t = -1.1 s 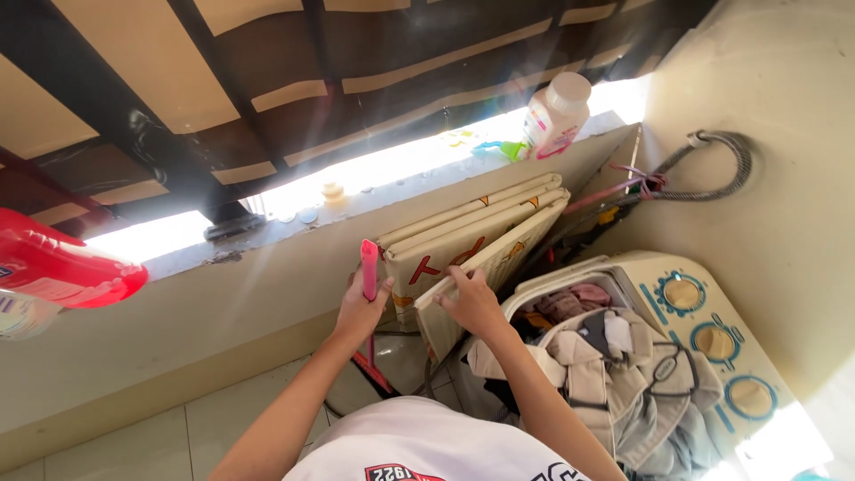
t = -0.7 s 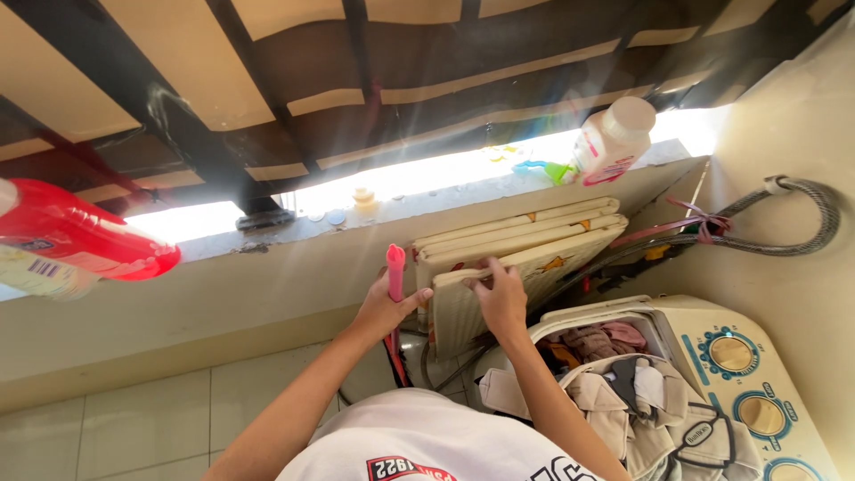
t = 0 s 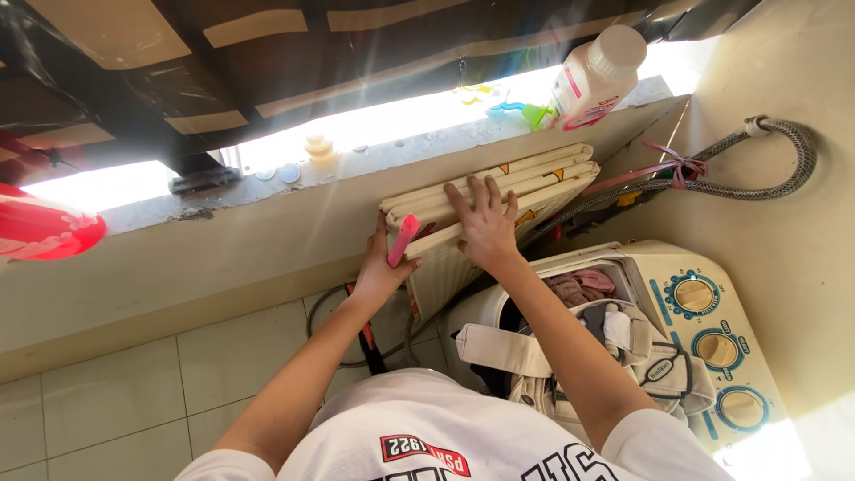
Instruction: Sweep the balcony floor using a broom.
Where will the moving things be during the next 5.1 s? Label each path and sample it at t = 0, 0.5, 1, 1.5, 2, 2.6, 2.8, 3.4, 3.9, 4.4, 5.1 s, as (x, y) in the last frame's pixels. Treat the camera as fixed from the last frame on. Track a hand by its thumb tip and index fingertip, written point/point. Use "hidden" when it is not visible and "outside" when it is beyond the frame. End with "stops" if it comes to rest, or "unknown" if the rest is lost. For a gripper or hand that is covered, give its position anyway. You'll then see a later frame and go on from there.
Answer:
pink broom with black bristles: (377, 297) (359, 325) (257, 374) (151, 432) (170, 447) (232, 389) (224, 378) (62, 425) (7, 424) (86, 426) outside
cream folding play mat: (481, 224) (490, 229) (446, 250) (356, 278) (354, 292) (409, 271) (402, 256) (371, 248) (355, 253) (318, 323) (149, 324)
grey flexible hose: (409, 341) (409, 341) (409, 341) (409, 341) (409, 341) (409, 341) (409, 341) (411, 420) (414, 353) (402, 327) (402, 327)
left hand: (421, 263)/(376, 210) (386, 286)/(364, 254) (253, 325)/(249, 303) (179, 390)/(167, 358) (215, 441)/(192, 358) (295, 371)/(270, 331) (292, 340)/(252, 308) (143, 355)/(61, 314) (88, 384)/(21, 344) (134, 398)/(129, 349) outside
right hand: (462, 246)/(450, 185) (450, 267)/(435, 219) (373, 308)/(352, 250) (241, 373)/(191, 330) (271, 374)/(209, 356) (336, 357)/(305, 314) (357, 428)/(356, 402) (409, 433)/(411, 418) (409, 344)/(428, 325) (398, 309)/(383, 298) (201, 307)/(210, 306)

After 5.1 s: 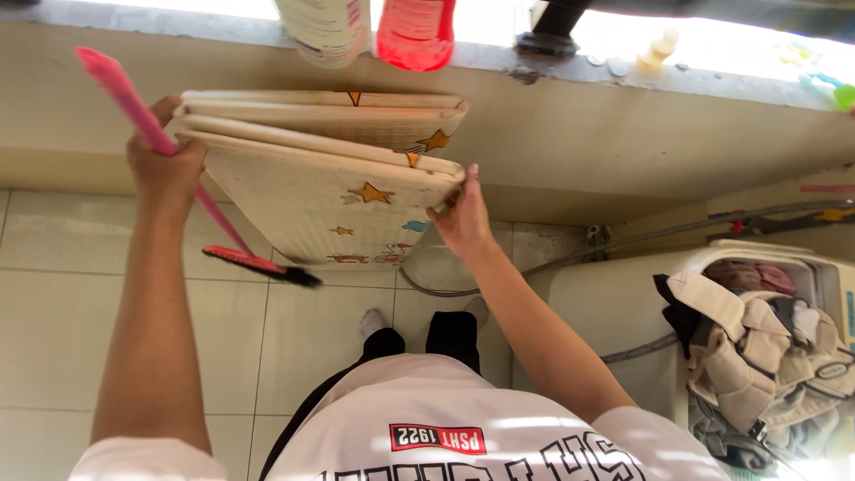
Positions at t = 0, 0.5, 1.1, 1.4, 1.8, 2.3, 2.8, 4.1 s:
pink broom with black bristles: (203, 198) (265, 221) (396, 255) (444, 250) (564, 265) (557, 268) (580, 266) (538, 287)
cream folding play mat: (327, 180) (303, 172) (291, 180) stops
left hand: (203, 145)/(182, 101) (267, 172)/(244, 137) (423, 226)/(397, 181) (476, 249)/(451, 199) (398, 255)/(375, 249) (560, 282)/(582, 238) (603, 300)/(624, 264) (449, 256)/(453, 236)
right hand: (471, 169)/(448, 175) (375, 217)/(382, 199) (407, 237)/(376, 242) (451, 240)/(432, 240) (569, 260)/(565, 256) (552, 262)/(545, 255) (587, 267)/(585, 270) (545, 317)/(540, 317)

